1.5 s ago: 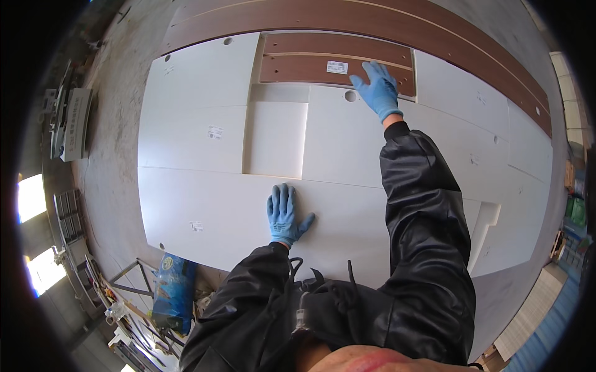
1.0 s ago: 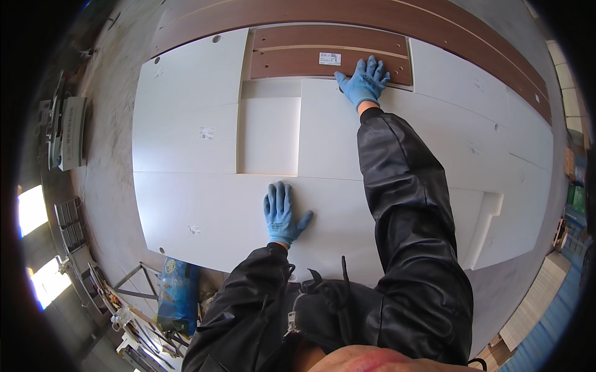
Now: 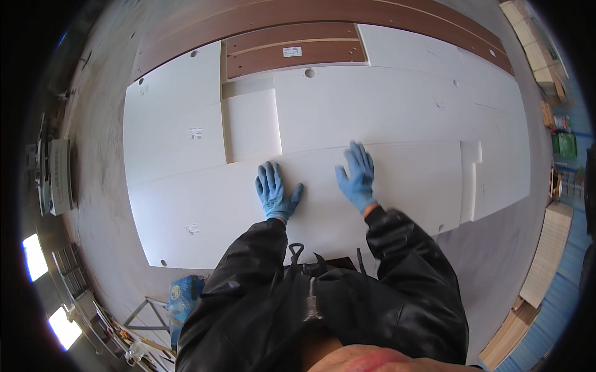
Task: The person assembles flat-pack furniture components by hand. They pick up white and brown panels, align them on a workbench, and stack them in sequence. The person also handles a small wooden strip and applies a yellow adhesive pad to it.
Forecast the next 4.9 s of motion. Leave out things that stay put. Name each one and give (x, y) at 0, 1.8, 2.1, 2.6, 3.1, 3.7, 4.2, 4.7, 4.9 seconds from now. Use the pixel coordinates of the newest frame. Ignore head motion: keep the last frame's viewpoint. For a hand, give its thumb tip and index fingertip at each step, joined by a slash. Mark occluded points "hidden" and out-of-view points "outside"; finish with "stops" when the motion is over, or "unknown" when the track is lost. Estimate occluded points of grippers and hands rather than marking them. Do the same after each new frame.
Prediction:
left hand: (300, 186)/(274, 165) (315, 293)/(314, 279) (320, 299)/(322, 287) unknown

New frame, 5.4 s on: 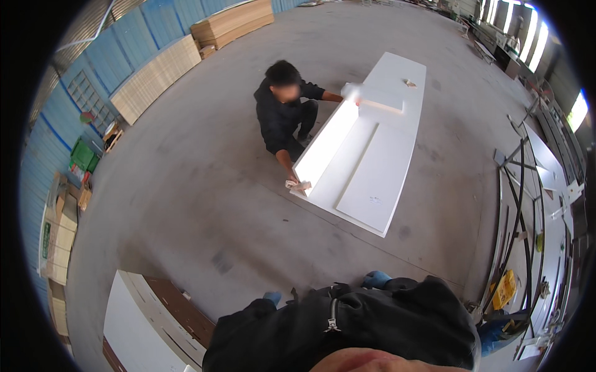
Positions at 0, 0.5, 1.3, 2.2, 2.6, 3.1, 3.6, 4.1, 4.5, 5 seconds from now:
left hand: (283, 293)/(279, 296) (356, 259)/(351, 264) (449, 219)/(441, 219) (508, 212)/(504, 213) (530, 200)/(527, 200) (552, 196)/(550, 199) (561, 206)/(558, 209) (563, 213)/(561, 216) (564, 215)/(563, 217) (571, 206)/(571, 206)
right hand: (365, 280)/(366, 280) (423, 281)/(422, 284) (481, 271)/(476, 275) (526, 247)/(522, 250) (540, 232)/(538, 234) (551, 233)/(549, 234) stops

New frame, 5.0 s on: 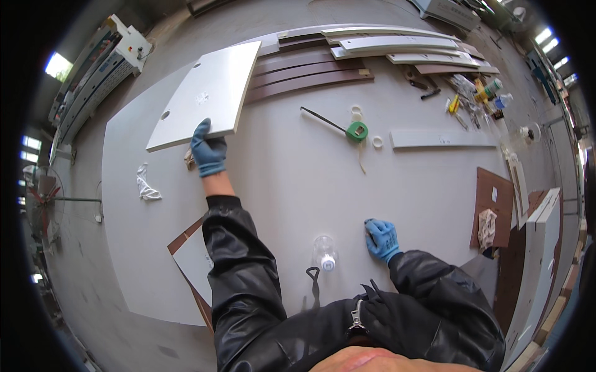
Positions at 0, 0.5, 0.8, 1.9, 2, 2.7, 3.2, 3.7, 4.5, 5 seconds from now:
white cabinet door panel with two hinge holes: (209, 94) (189, 105) (517, 220) (519, 317) (519, 317) (536, 289) (547, 266) (551, 251) (549, 241) (550, 242)
left hand: (205, 125)/(202, 121) (169, 270)/(158, 255) (393, 370)/outside (520, 291)/(516, 292) (521, 289)/(517, 291) (533, 255)/(528, 258) (545, 236)/(540, 238) (550, 225)/(545, 227) (547, 217)/(542, 217) (546, 218)/(541, 217)
right hand: (369, 235)/(367, 224) (384, 229)/(383, 218) (534, 311)/(539, 283) (494, 335)/(497, 328) (497, 334)/(499, 327) (522, 303)/(523, 301) (537, 280)/(537, 276) (542, 265)/(540, 263) (540, 255)/(538, 253) (542, 255)/(540, 254)

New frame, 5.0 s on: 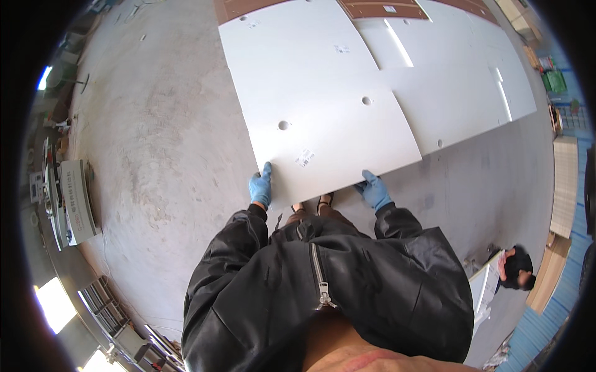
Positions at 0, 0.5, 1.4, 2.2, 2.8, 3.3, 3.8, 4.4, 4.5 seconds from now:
white cabinet door panel with two hinge holes: (333, 147) (302, 131) (231, 65) outside outside stops
left hand: (268, 164)/(269, 179) (230, 148)/(236, 159) (176, 81)/(181, 90) (205, 6)/(208, 17) (218, 10)/(218, 21) (214, 5)/(217, 9) stops
right hand: (364, 171)/(360, 169) (335, 160)/(334, 153) (258, 84)/(257, 80) (275, 4)/(276, 5) (288, 4)/(289, 8) (286, 1)/(307, 3) stops

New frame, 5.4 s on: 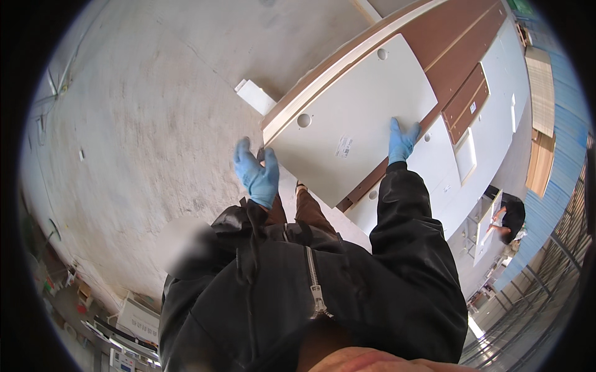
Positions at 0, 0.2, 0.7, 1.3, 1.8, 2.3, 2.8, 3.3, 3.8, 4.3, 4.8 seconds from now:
left hand: (269, 148)/(257, 138) (308, 104)/(297, 88) (328, 91)/(323, 83) (327, 91)/(322, 84) (327, 91)/(322, 85) (321, 98)/(318, 87) (314, 104)/(314, 92) (257, 152)/(262, 143) (274, 151)/(272, 138) (281, 152)/(271, 141) (279, 154)/(273, 136)

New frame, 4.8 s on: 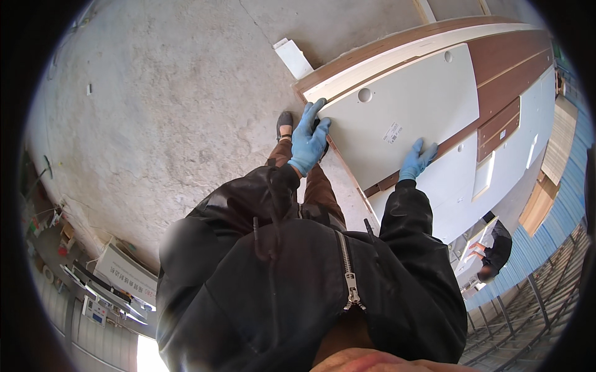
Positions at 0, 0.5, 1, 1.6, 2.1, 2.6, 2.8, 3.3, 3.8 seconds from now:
white cabinet door panel with two hinge holes: (404, 115) (406, 115) (406, 114) (403, 114) (404, 115) (410, 115) (412, 117) (419, 115) (382, 67)
left hand: (324, 122)/(322, 102) (325, 123)/(321, 104) (325, 125)/(317, 106) (329, 126)/(328, 124) (328, 127)/(331, 129) (345, 166)/(339, 166) (353, 187)/(345, 188) (401, 151)/(414, 128) (391, 31)/(377, 26)
right hand: (420, 139)/(436, 145) (421, 140)/(436, 145) (419, 140)/(434, 144) (421, 140)/(435, 145) (413, 134)/(432, 139) (390, 194)/(407, 190) (381, 217)/(394, 212) (367, 231)/(379, 229) (349, 237)/(359, 233)

